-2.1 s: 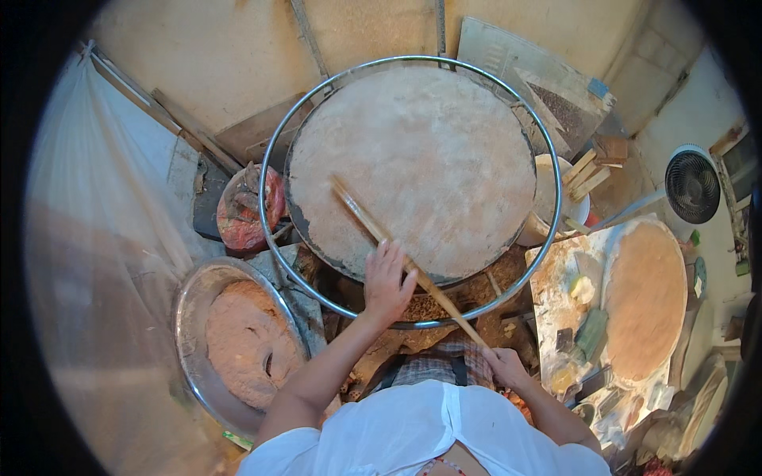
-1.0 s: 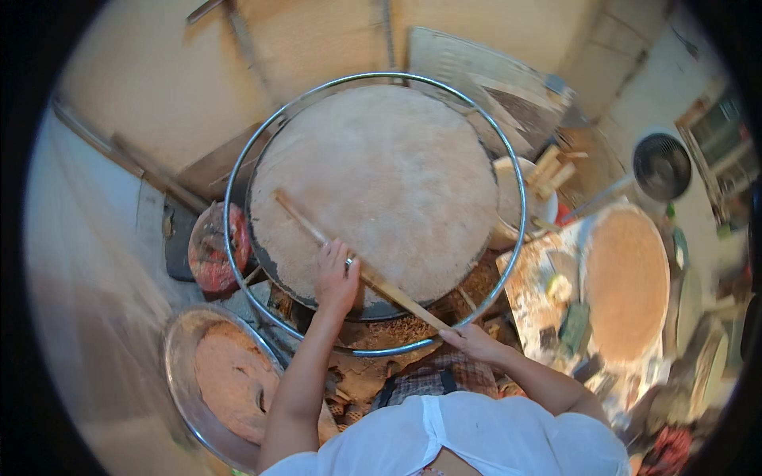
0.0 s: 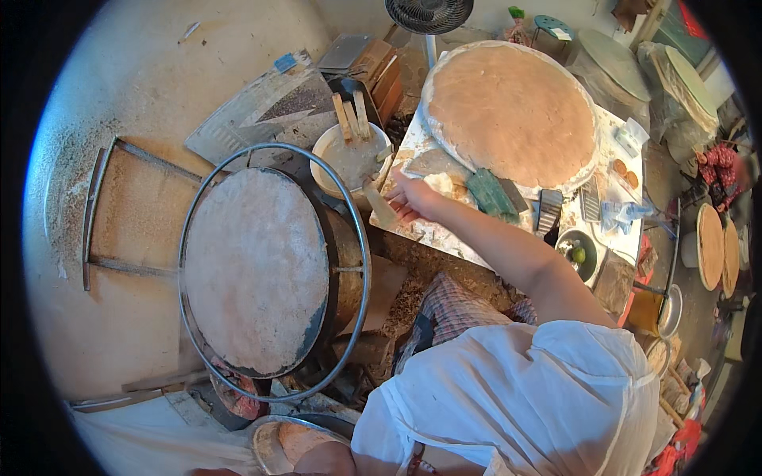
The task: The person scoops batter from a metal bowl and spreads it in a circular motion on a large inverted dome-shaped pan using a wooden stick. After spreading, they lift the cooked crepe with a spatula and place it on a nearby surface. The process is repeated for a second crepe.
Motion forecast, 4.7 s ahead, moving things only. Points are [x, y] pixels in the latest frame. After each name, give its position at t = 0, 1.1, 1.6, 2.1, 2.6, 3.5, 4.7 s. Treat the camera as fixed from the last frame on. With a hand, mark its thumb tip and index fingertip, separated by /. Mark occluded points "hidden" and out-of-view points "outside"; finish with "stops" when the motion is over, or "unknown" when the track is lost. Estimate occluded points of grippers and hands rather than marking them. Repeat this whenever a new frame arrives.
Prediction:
long flat wooden smoothing stick: [380, 205] [412, 194] [412, 194] [412, 190] [385, 185] stops
green flat scraper: [495, 195] [486, 203] [487, 210] [487, 210] [480, 208] [482, 170] [316, 254]
domed griddle with steel ring: [264, 271] [264, 271] [264, 271] [264, 271] [264, 271] [263, 271] [247, 279]
left hand: outside/[235, 437] [424, 217]/[434, 240] [421, 223]/[435, 241] [444, 204]/[454, 208] [369, 195]/[391, 201] [312, 383]/[328, 377] [392, 340]/[400, 338]
right hand: [398, 172]/[394, 201] [490, 220]/[496, 201] [573, 181]/[573, 186] [573, 165]/[574, 169] [494, 224]/[498, 200] [494, 172]/[505, 165] [331, 259]/[323, 213]

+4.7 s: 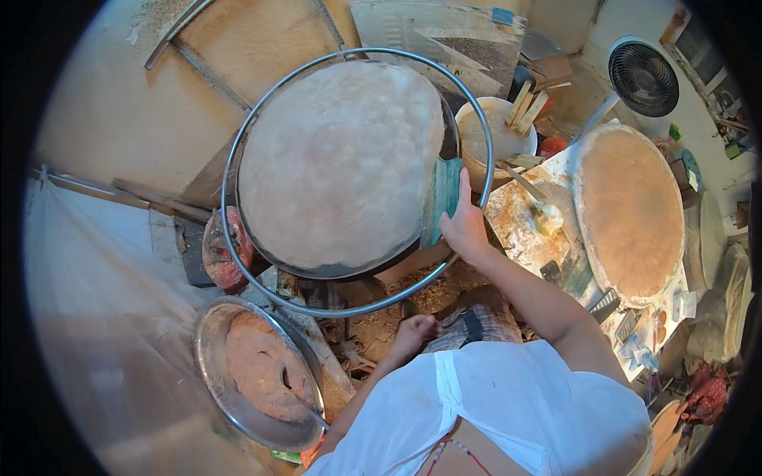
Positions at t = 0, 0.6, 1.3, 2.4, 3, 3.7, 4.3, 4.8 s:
green flat scraper: [442, 201] [449, 186] [416, 193] [384, 229] [345, 270] [395, 202] [348, 273] [316, 170]
large round thin crepe: [341, 164] [340, 169] [330, 166] [332, 156] [346, 164] [329, 146] [339, 157] [327, 128]
left hand: [427, 317]/[433, 319] [387, 300]/[412, 309] [449, 291]/[455, 299] [346, 321]/[366, 321] [325, 303]/[340, 305] [313, 217]/[311, 215] [302, 249]/[300, 236] [271, 124]/[268, 125]
right hand: [447, 215]/[472, 171] [457, 194]/[476, 152] [412, 215]/[432, 169] [378, 224]/[399, 187] [356, 256]/[357, 253] [398, 203]/[425, 166] [364, 259]/[367, 238] [346, 166]/[329, 161]

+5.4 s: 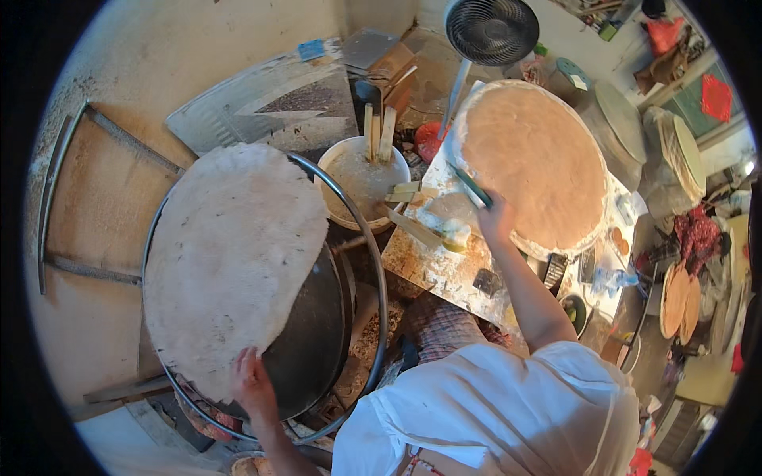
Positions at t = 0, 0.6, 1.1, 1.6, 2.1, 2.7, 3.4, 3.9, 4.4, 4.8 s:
thin wooden spreading stick: [405, 195] [405, 195] hidden hidden hidden hidden [398, 189] [372, 216] [368, 258] hidden
green flat scraper: [470, 186] [482, 265] stops
large round thin crepe: [233, 264] [275, 317] [221, 336] [529, 125] [549, 167] [524, 173] [502, 168] stops
metal ladle: hidden hidden hidden hidden hidden hidden hidden outside outside [314, 474]
left hand: [256, 360]/[252, 350] [290, 395]/[288, 389] [322, 401]/[349, 396] [391, 268]/[401, 248] [476, 194]/[474, 191] [486, 224]/[479, 216] [297, 468]/[293, 469] outside outside outside
right hand: [486, 208]/[481, 189] [339, 388]/[335, 370] [155, 243]/[164, 234] [614, 90]/[606, 91] [597, 227]/[591, 224] [599, 216]/[603, 220] [390, 197]/[393, 196] [381, 189]/[384, 191] [400, 233]/[403, 244] [392, 238]/[397, 252]

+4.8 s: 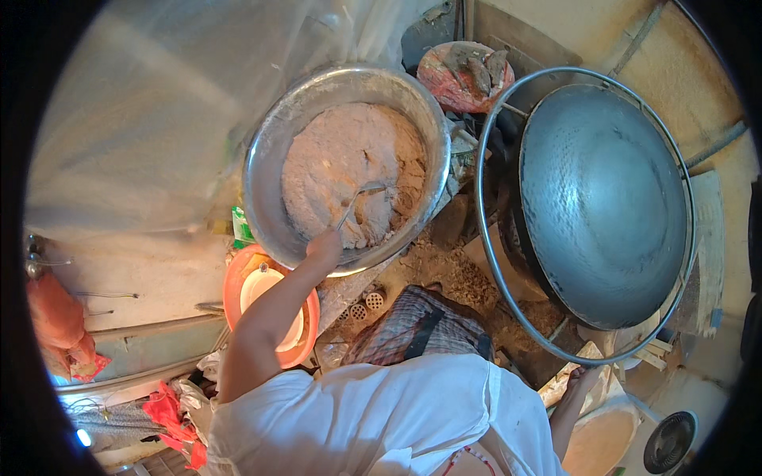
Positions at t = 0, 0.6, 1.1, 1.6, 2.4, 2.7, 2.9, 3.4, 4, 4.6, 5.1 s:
thin wooden spreading stick: hidden hidden hidden [608, 349] [606, 328] [612, 299] [543, 260] [612, 292] [621, 298] [606, 298] [609, 290]
metal ladle: [369, 190] [391, 200] [357, 235] [407, 184] [591, 271] [548, 136] [381, 132] [358, 181] stops
lump of pinkish batter dough: hidden hidden hidden [406, 178] [586, 286] [587, 290] [587, 290] [620, 300] [634, 310] stops
left hand: [334, 245]/[332, 246] [349, 251]/[346, 253] [343, 262]/[339, 270] [388, 217]/[377, 228] [524, 258]/[507, 248] [487, 222]/[478, 243] [370, 188]/[371, 200] [486, 196]/[482, 210] [471, 174]/[462, 180] [474, 186]/[466, 187] [474, 199]/[467, 201]
right hand: [607, 362]/[595, 361] [625, 358]/[610, 354] [621, 379]/[609, 374] [614, 389]/[600, 383] [559, 367]/[531, 368] [565, 350]/[539, 352] [524, 337]/[513, 340] [580, 341]/[561, 346] [585, 350]/[571, 356] [568, 350]/[555, 356] [572, 336]/[551, 342]

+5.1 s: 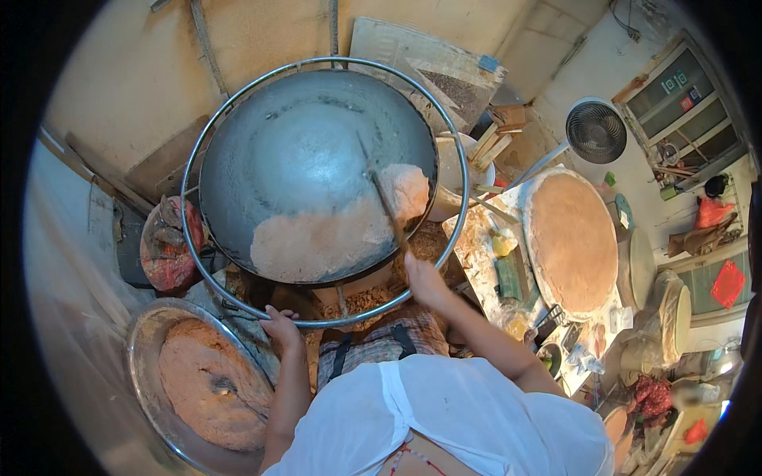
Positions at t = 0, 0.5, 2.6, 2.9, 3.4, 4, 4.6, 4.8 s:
thin wooden spreading stick: [386, 202] [390, 207] [391, 192] [394, 185] [390, 225] [356, 242] [390, 204] [399, 202]
left hand: [261, 302]/[264, 306] [244, 314]/[259, 314] [252, 309]/[267, 308] [225, 300]/[239, 300] [248, 298]/[251, 302] [259, 298]/[263, 302] [255, 307]/[258, 309] [238, 296]/[242, 299]
right hand: [413, 256]/[416, 275] [429, 261]/[432, 272] [419, 259]/[423, 270] [417, 248]/[423, 265] [424, 275]/[428, 278] [420, 274]/[426, 290] [419, 266]/[426, 283] [433, 252]/[441, 266]

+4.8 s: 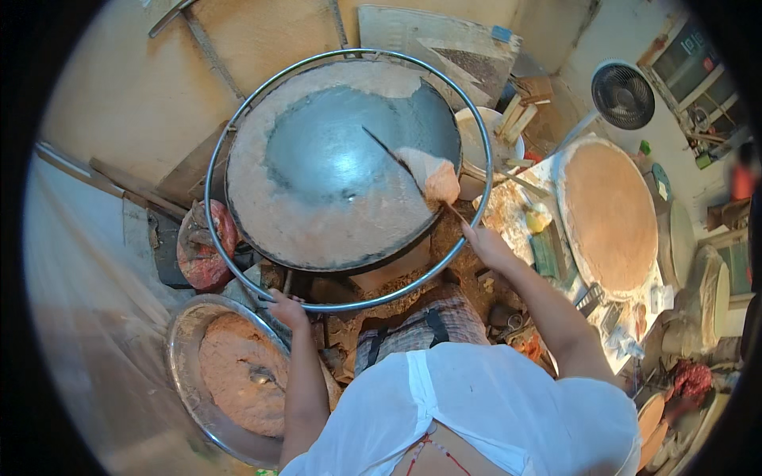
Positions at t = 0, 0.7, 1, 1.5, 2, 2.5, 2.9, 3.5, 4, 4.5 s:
thin wooden spreading stick: [419, 183] [417, 176] [414, 192] [394, 186] [383, 123] [427, 191] [392, 217] [401, 201] [370, 208] [412, 198]
lump of pinkish batter dough: [435, 177] [437, 175] [428, 183] [418, 174] [396, 180] [379, 199] [364, 193] [354, 192] [349, 196] [357, 190]
left hand: [270, 290]/[275, 293] [270, 290]/[275, 295] [277, 304]/[291, 302] [257, 283]/[267, 289] [262, 282]/[272, 289] [257, 278]/[269, 283] [263, 285]/[279, 288] [313, 300]/[333, 311] [361, 299]/[382, 319] [333, 298]/[362, 309]
right hand: [457, 232]/[469, 246] [458, 225]/[469, 243] [463, 231]/[474, 250] [448, 231]/[464, 250] [431, 183]/[435, 197] [439, 265]/[448, 260] [415, 279]/[428, 279] [420, 267]/[431, 267] [403, 266]/[417, 265] [421, 265]/[434, 266]

